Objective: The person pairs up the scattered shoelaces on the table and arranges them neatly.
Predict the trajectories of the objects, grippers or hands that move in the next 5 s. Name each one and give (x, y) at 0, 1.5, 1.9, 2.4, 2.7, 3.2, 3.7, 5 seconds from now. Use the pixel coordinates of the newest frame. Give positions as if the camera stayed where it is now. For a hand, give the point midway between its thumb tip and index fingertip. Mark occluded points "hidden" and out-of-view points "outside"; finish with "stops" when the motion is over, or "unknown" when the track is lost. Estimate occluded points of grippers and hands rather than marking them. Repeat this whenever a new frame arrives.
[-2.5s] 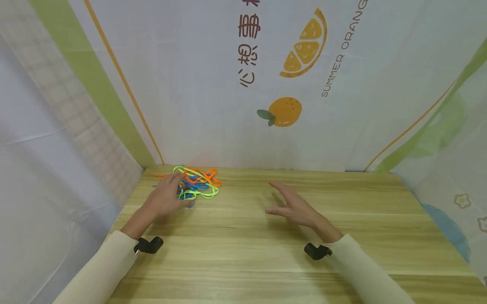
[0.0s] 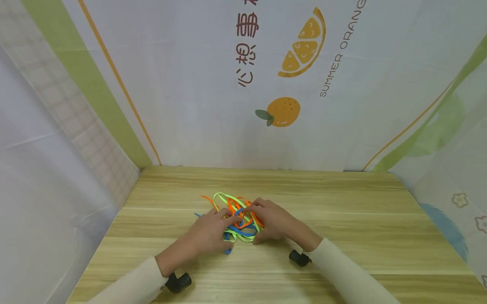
tangled bunch of colorful shoelaces: (238, 219) (273, 263) (265, 267) stops
left hand: (232, 234) (266, 284) (251, 248) (242, 234) (256, 236) (253, 242) (249, 238) (227, 219)
right hand: (245, 227) (282, 272) (276, 254) (270, 248) (268, 245) (267, 246) (274, 255) (290, 247)

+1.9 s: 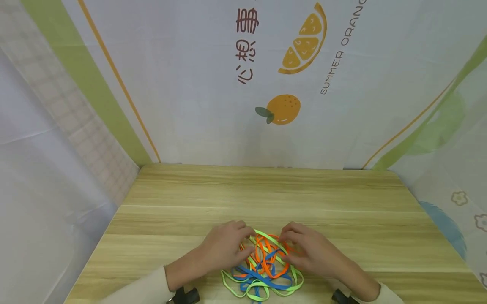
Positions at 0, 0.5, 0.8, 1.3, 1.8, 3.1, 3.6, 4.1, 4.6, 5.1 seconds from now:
neon green shoelace: (266, 236) (262, 234) (263, 234) (264, 239) (266, 241) (261, 228) (266, 221) (268, 209) (269, 201) (273, 198)
left hand: (251, 245) (242, 231) (255, 234) (253, 240) (248, 236) (226, 217) (216, 213) (209, 204) (202, 195) (197, 194)
right hand: (276, 252) (269, 246) (268, 243) (266, 244) (273, 252) (289, 245) (305, 236) (318, 223) (330, 213) (342, 208)

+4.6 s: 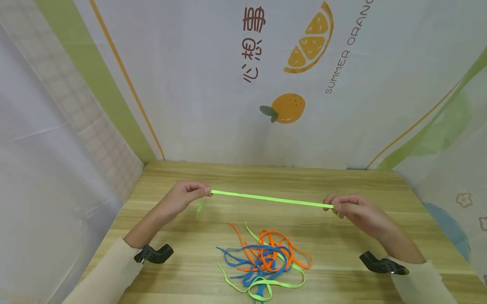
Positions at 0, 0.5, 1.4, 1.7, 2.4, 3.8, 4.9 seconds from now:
neon green shoelace: (273, 199) (277, 197) (281, 192) (284, 191) (284, 188) (283, 175) (280, 177)
left hand: (206, 193) (202, 191) (196, 190) (194, 190) (187, 183) (190, 170) (192, 173)
right hand: (334, 213) (345, 207) (360, 198) (368, 195) (377, 194) (370, 181) (362, 180)

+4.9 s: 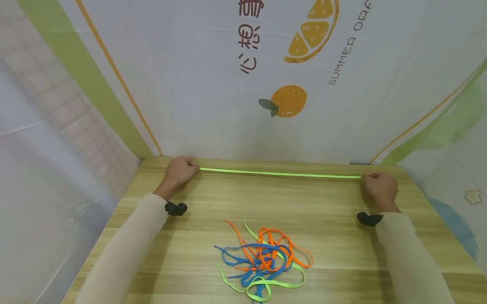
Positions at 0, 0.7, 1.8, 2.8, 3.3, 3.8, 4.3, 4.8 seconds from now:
left hand: (189, 170) (191, 171) (192, 170) (197, 167) (228, 190) (241, 216) (242, 226) (241, 229)
right hand: (365, 176) (359, 178) (358, 180) (351, 177) (322, 184) (294, 207) (272, 228) (258, 238)

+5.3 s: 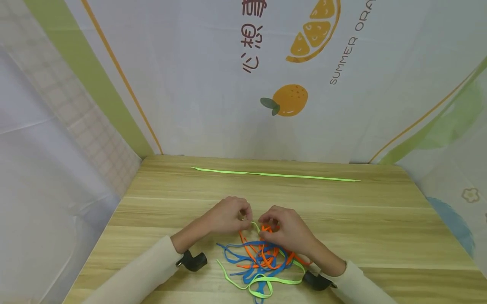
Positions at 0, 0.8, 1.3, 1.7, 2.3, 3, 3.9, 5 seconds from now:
neon green shoelace: (280, 280) (278, 279) (259, 225) (259, 222) (260, 225) (267, 221) (266, 216) (260, 216)
left hand: (245, 224) (251, 226) (247, 219) (242, 206) (237, 198) (225, 188) (210, 181) (193, 176)
right hand: (256, 231) (256, 234) (255, 238) (256, 240) (264, 248) (280, 245) (290, 246) (296, 248)

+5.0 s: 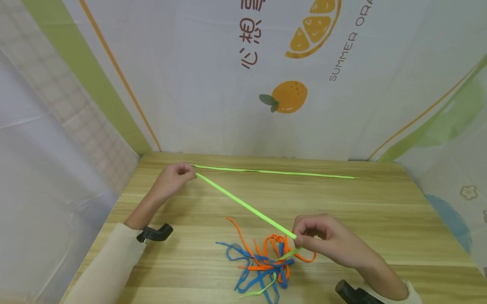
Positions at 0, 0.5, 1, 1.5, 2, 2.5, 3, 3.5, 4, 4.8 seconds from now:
neon green shoelace: (259, 214) (258, 214) (257, 211) (260, 205) (265, 196) (270, 190) (274, 186) (277, 184) (280, 183) (282, 178)
left hand: (191, 174) (185, 172) (179, 171) (173, 170) (171, 172) (171, 173) (171, 174) (173, 174) (175, 174) (179, 172)
right hand: (295, 245) (298, 248) (303, 247) (316, 239) (333, 226) (349, 213) (360, 203) (369, 199) (375, 196) (378, 186)

